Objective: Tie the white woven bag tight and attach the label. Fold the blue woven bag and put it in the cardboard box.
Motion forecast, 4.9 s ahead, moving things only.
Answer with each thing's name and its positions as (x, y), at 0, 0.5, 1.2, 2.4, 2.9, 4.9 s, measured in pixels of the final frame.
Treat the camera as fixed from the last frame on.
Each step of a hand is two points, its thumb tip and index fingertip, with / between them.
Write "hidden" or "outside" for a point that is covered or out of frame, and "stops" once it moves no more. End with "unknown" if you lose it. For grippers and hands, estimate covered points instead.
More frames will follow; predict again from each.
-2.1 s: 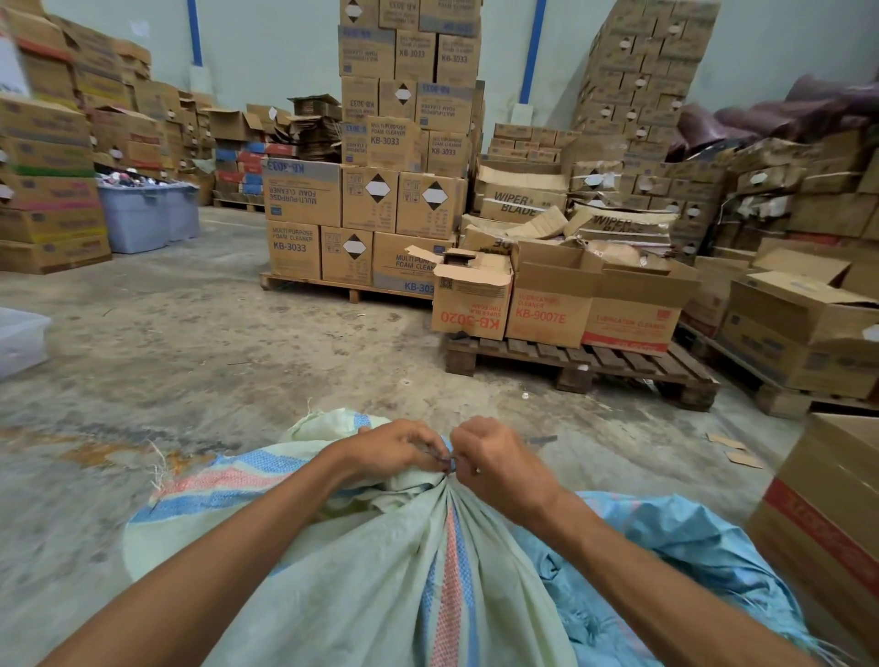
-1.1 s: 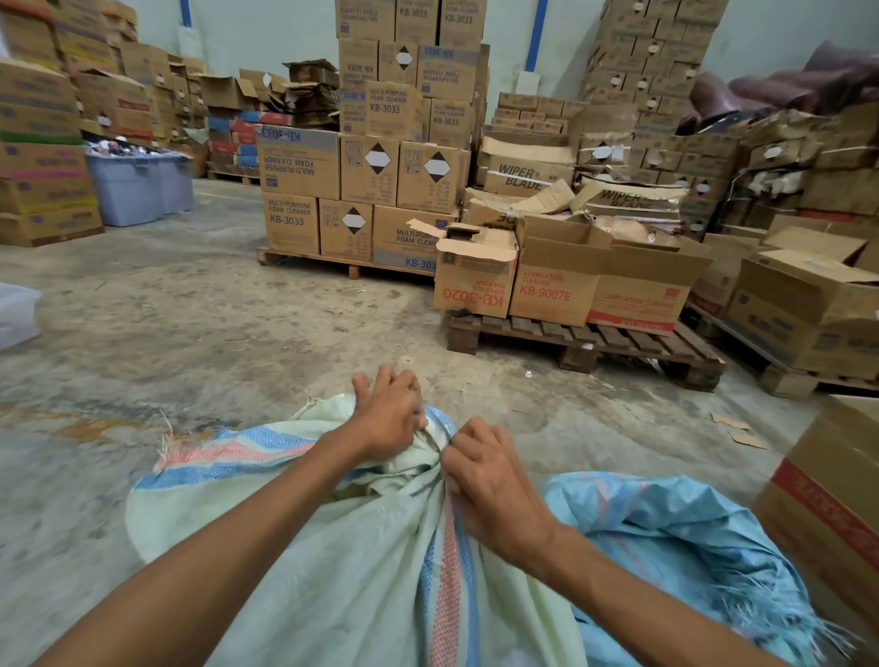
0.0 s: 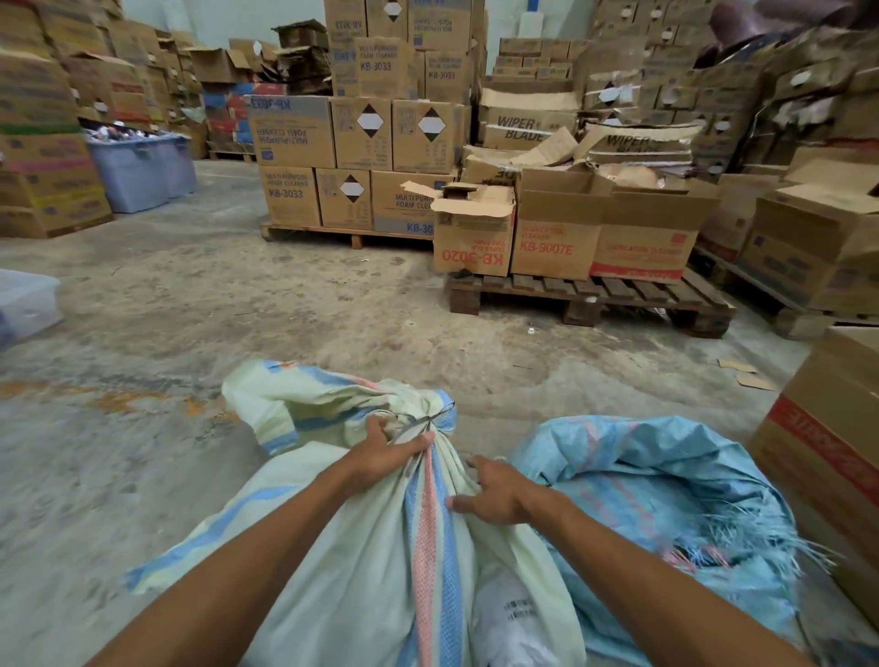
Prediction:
white woven bag with blue and red stripes: (398, 543) (354, 549) (181, 491) (234, 486) (411, 373) (411, 373)
blue woven bag: (659, 516) (659, 516) (659, 516) (659, 516) (659, 516) (677, 364)
left hand: (439, 433)/(383, 418) (323, 395)/(328, 403) (184, 333)/(179, 363) (328, 578)/(315, 492) (318, 511)/(317, 469) unknown
right hand: (443, 500)/(467, 460) (427, 451)/(446, 479) (298, 347)/(319, 365) (362, 502)/(358, 484) (451, 435)/(452, 423) (764, 252)/(722, 278)

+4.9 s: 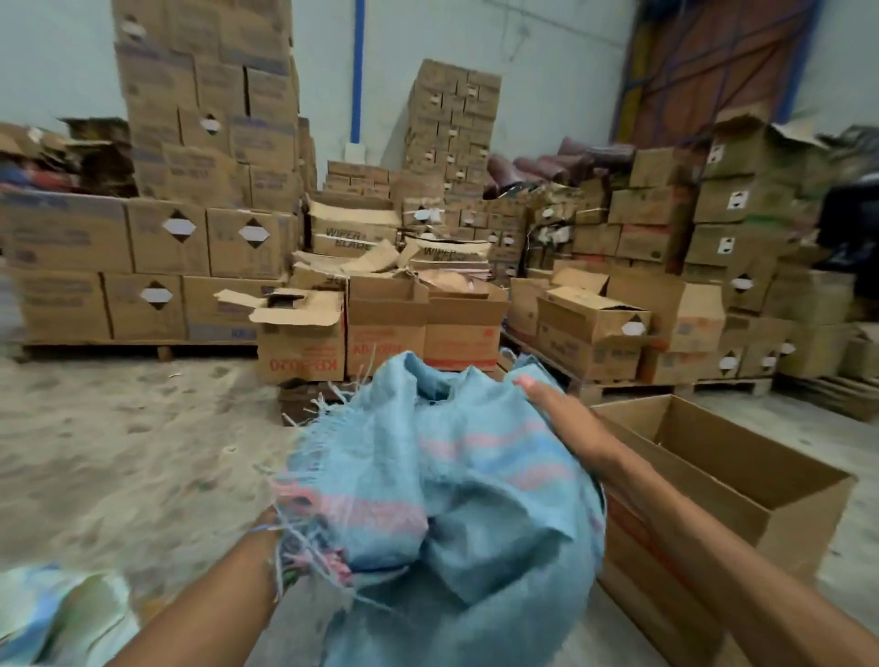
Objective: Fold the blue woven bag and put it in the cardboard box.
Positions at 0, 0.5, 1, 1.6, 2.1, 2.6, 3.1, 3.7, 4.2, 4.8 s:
blue woven bag: (453, 509) (499, 506) (540, 504) (544, 475) (511, 439) (514, 386) (544, 385) (560, 357) (586, 444) (691, 457)

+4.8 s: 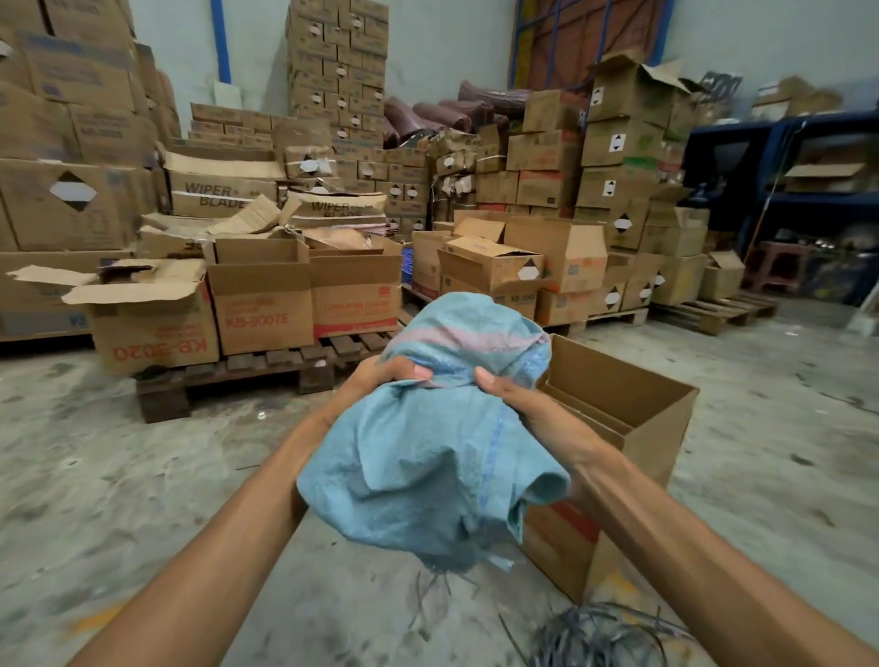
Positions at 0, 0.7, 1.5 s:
blue woven bag: (437, 433) (592, 309) (558, 456)
left hand: (448, 379)/(450, 396) (522, 320)/(505, 356) (535, 411)/(498, 398)
right hand: (469, 374)/(446, 371) (596, 285)/(611, 260) (551, 461)/(545, 433)

